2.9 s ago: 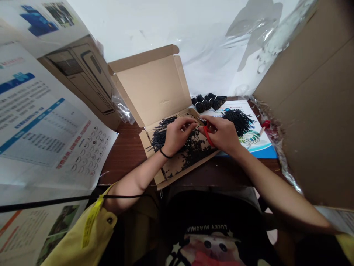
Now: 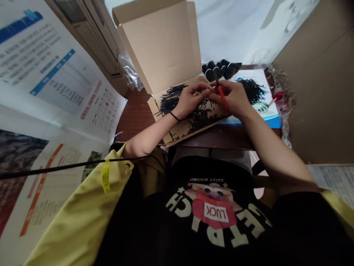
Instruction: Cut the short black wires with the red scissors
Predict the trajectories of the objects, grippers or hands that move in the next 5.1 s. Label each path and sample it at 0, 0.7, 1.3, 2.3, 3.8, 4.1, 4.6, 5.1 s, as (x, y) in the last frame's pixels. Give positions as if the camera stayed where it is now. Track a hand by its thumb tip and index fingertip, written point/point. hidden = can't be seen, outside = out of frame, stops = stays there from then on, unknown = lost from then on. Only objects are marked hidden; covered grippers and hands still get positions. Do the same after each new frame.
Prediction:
red-handled scissors: (220, 91) (244, 86) (239, 91) (238, 85) (220, 91) (220, 91) (215, 96) (213, 96)
small bunch of short black wires: (209, 91) (243, 91) hidden hidden hidden hidden hidden hidden
small bunch of short black wires: hidden hidden hidden (192, 111) (204, 88) (205, 87) (200, 87) (200, 87)
left hand: (210, 90)/(210, 90) (199, 96)/(201, 97) (202, 108)/(196, 108) (194, 119)/(193, 117) (202, 89)/(205, 88) (199, 91)/(206, 89) (203, 83)/(203, 89) (204, 84)/(203, 90)
right hand: (208, 94)/(206, 87) (241, 86)/(240, 79) (240, 88)/(241, 82) (235, 82)/(238, 79) (207, 94)/(208, 88) (207, 92)/(207, 87) (208, 92)/(209, 87) (204, 96)/(208, 90)

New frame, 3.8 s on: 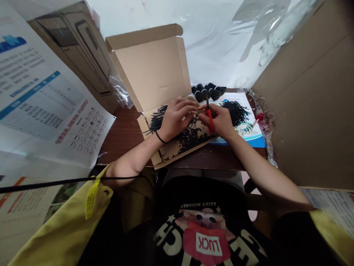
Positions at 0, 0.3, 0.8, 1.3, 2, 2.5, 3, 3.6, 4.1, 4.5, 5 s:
red-handled scissors: (210, 115) (209, 114) (205, 118) (203, 119) (201, 120) (203, 120) (202, 119) (202, 120) (203, 117) (202, 118) (201, 120)

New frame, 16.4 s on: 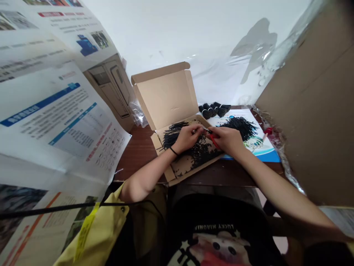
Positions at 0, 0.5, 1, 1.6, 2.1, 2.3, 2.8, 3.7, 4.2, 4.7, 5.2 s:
red-handled scissors: (211, 137) (211, 133) (212, 134) (212, 134) (211, 134) (211, 134) (210, 134) (208, 133) (210, 133) (212, 131) (222, 126)
left hand: (204, 128)/(206, 132) (203, 126)/(206, 130) (204, 126)/(205, 130) (203, 126)/(205, 131) (203, 126)/(206, 130) (203, 125)/(206, 128) (203, 125)/(204, 129) (201, 126)/(204, 129) (203, 126)/(204, 130) (201, 122)/(203, 124) (207, 126)/(205, 127)
right hand: (206, 134)/(208, 130) (206, 133)/(209, 132) (206, 132)/(208, 127) (206, 134)/(207, 128) (206, 133)/(207, 129) (206, 132)/(207, 129) (206, 132)/(206, 128) (206, 132)/(205, 129) (210, 132)/(208, 131) (212, 129)/(210, 129) (214, 123)/(212, 115)

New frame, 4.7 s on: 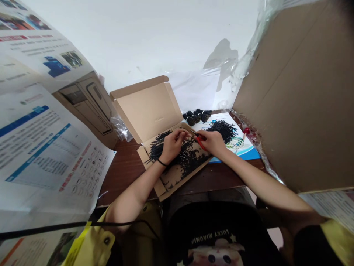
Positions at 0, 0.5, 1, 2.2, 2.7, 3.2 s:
red-handled scissors: (199, 139) (206, 134) (199, 141) (202, 138) (207, 136) (207, 137)
small bunch of short black wires: (183, 134) (189, 137) (187, 135) (189, 140) (187, 135) (189, 136)
left hand: (186, 132)/(188, 134) (192, 135)/(191, 137) (189, 133)/(186, 135) (194, 137)/(192, 139) (189, 134)/(190, 134) (191, 134)/(191, 131)
right hand: (198, 137)/(196, 137) (198, 132)/(195, 124) (191, 147)/(189, 136) (207, 149)/(187, 123) (197, 141)/(195, 121) (199, 138)/(197, 123)

